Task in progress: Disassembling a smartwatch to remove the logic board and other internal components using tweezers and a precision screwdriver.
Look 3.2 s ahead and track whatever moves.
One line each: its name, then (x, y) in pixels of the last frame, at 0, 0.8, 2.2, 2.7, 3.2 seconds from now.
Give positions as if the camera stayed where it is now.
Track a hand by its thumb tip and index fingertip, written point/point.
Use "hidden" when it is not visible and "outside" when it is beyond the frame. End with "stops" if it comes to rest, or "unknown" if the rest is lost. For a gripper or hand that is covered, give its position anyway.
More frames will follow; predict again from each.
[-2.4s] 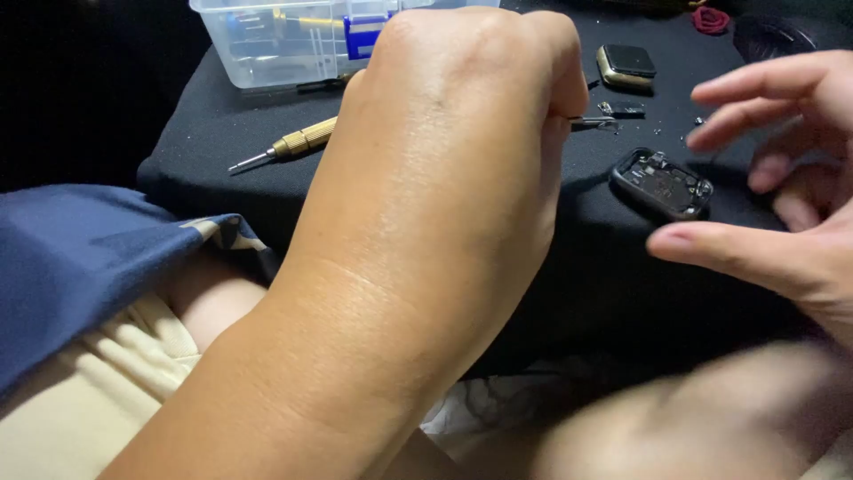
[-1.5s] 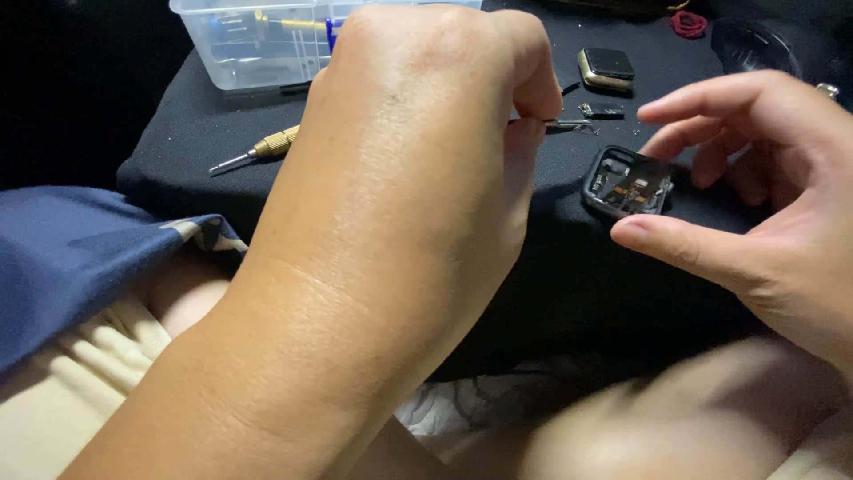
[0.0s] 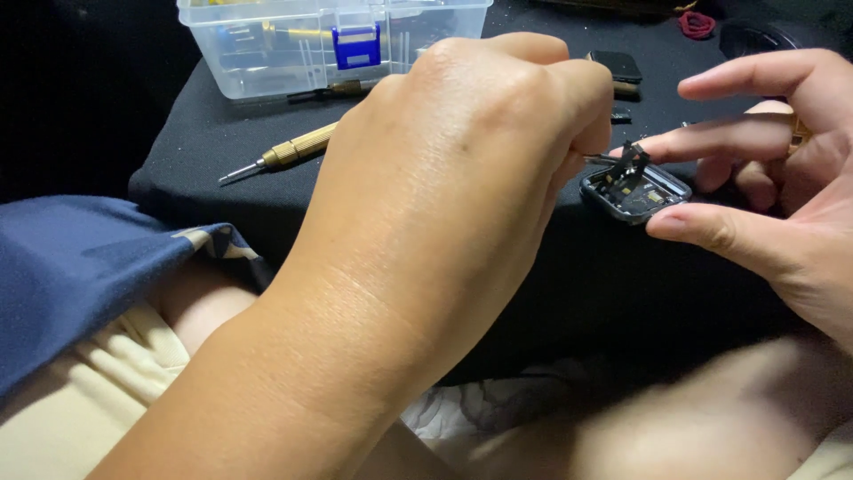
curved metal tweezers: (594, 159) (577, 151) (532, 154) stops
left hand: (540, 153)/(557, 174) (530, 148)/(557, 165) (500, 167)/(522, 185) (509, 155)/(535, 169) (517, 155)/(542, 171)
right hand: (643, 216)/(698, 90) (647, 220)/(696, 89) (653, 211)/(688, 137) (657, 205)/(699, 114) (656, 206)/(700, 117)

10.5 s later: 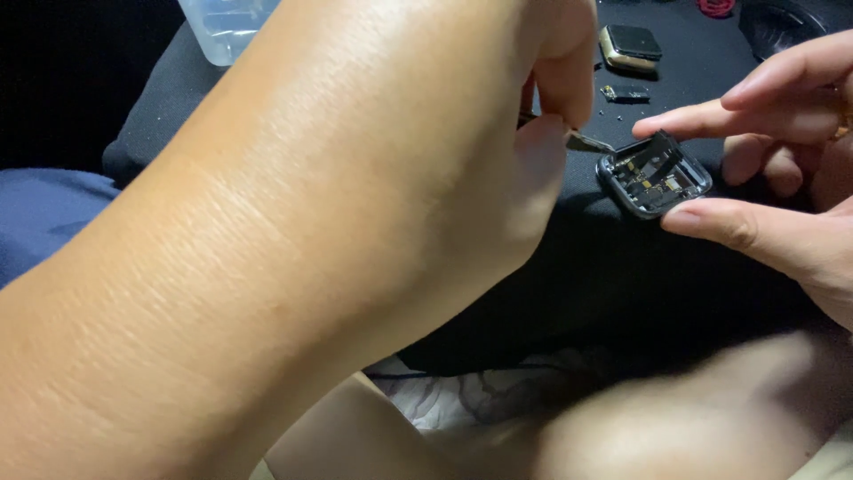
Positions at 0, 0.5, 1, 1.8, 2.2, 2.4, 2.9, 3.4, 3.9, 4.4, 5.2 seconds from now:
open black smartwatch case: (653, 179) (655, 176) (647, 167) (641, 171) (644, 164) (647, 163) (644, 164) stops
curved metal tweezers: hidden hidden (527, 100) (476, 24) outside (252, 47) (266, 79) stops
gold precision screwdriver: hidden hidden (329, 96) (329, 96) (329, 96) (329, 96) (344, 88) outside outside outside outside
right hand: (669, 213)/(738, 100) (666, 209)/(740, 95) (659, 190)/(725, 100) (651, 205)/(724, 93) (650, 200)/(712, 98) (646, 200)/(709, 98) (650, 199)/(705, 101) (648, 195)/(709, 100) (650, 197)/(713, 103) (649, 201)/(710, 100) (670, 173)/(715, 100)

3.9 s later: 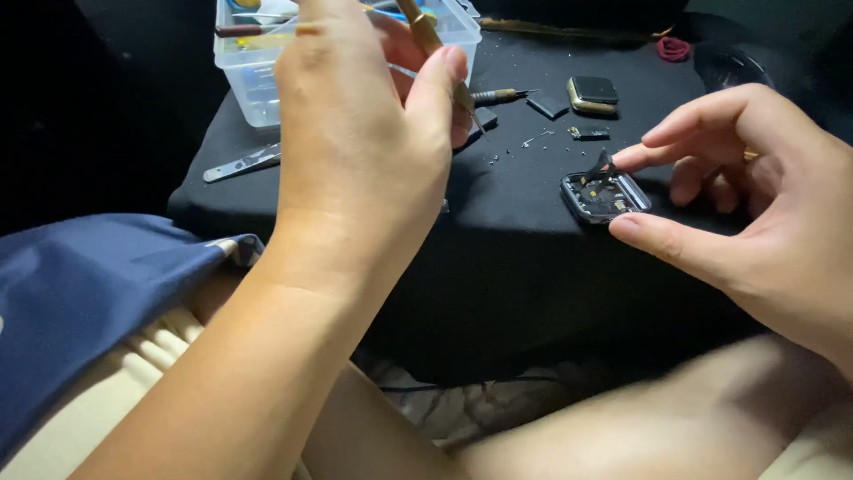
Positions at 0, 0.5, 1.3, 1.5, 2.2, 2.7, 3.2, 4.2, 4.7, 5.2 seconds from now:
gold precision screwdriver: (433, 47) (442, 60) (440, 64) (451, 64) (527, 77) (533, 79) (533, 76) (516, 57) (549, 66) (581, 74)
left hand: (457, 48)/(423, 49) (464, 72)/(421, 46) (452, 83)/(424, 58) (469, 66)/(427, 46) (562, 85)/(494, 23) (567, 87)/(498, 28) (573, 83)/(495, 44) (548, 60)/(510, 48) (574, 69)/(546, 67) (598, 86)/(571, 72)
right hand: (615, 222)/(656, 143) (615, 226)/(655, 141) (627, 202)/(657, 141) (627, 167)/(646, 130) (618, 159)/(627, 159) (618, 162)/(626, 164) (615, 163)/(634, 169) (620, 216)/(637, 124) (607, 235)/(651, 124) (609, 228)/(671, 109)

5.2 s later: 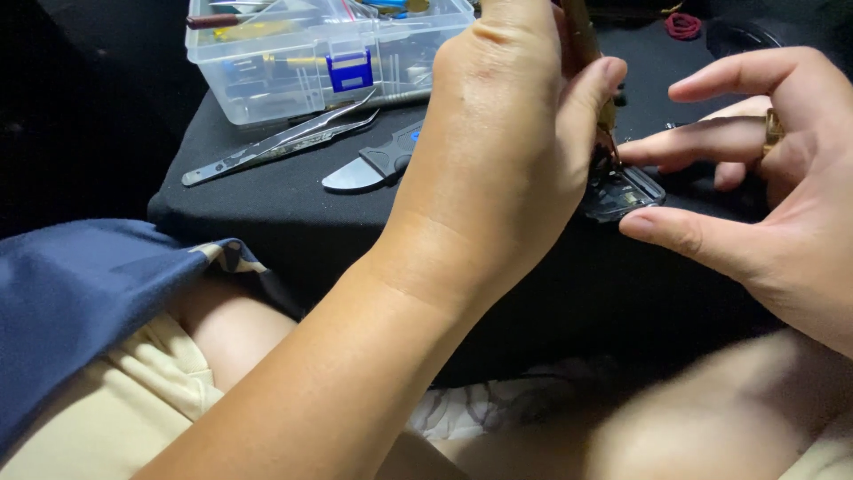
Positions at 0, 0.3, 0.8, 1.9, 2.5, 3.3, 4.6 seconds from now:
open black smartwatch case: (622, 192) (625, 191) (625, 190) (633, 192) (621, 191) (642, 191) (633, 195)
gold precision screwdriver: (589, 56) (587, 58) (593, 57) hidden (665, 50) (637, 50) (473, 81)
left hand: (607, 68)/(578, 53) (609, 77)/(572, 51) (615, 85)/(585, 51) (658, 92)/outside (643, 86)/(634, 66) (631, 87)/(623, 53) (513, 60)/(460, 101)
right hand: (619, 222)/(688, 92) (624, 214)/(689, 93) (626, 214)/(690, 92) (624, 223)/(688, 92) (628, 230)/(674, 100) (592, 220)/(648, 162) (612, 233)/(635, 190)

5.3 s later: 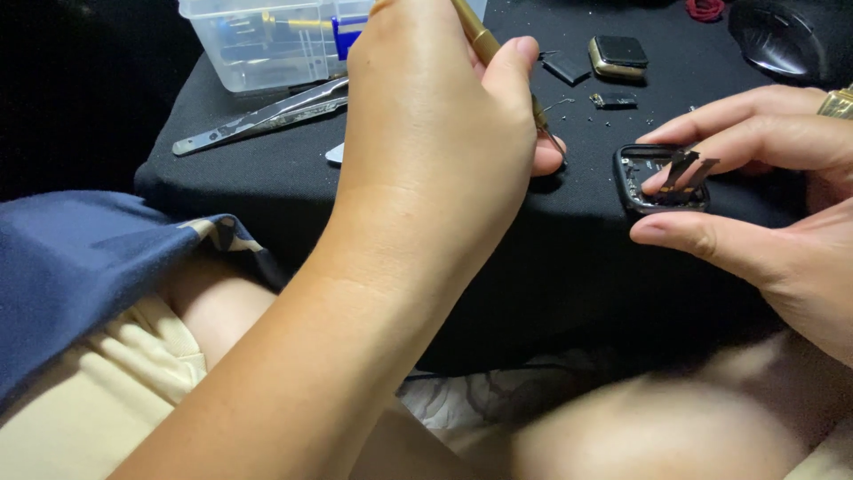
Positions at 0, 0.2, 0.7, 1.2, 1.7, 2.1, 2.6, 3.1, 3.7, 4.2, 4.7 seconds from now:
gold precision screwdriver: (488, 51) (494, 55) (496, 55) (540, 36) (565, 60) (563, 59) (564, 58) (560, 51) (603, 22) (579, 37) (577, 44)
left hand: (535, 42)/(527, 120) (537, 46)/(508, 88) (539, 42)/(511, 91) (581, 3)/(515, 70) (605, 33)/(526, 7) (602, 32)/(521, 23) (604, 34)/(525, 23) (598, 23)/(518, 31) (629, 6)/(594, 41) (609, 29)/(577, 51) (604, 38)/(565, 48)
right hand: (633, 223)/(660, 186) (631, 223)/(666, 191) (629, 222)/(667, 192) (635, 202)/(685, 135) (657, 162)/(678, 149) (662, 159)/(681, 153) (659, 158)/(682, 158) (648, 185)/(686, 116) (641, 229)/(709, 128) (639, 228)/(727, 120) (637, 224)/(728, 124)

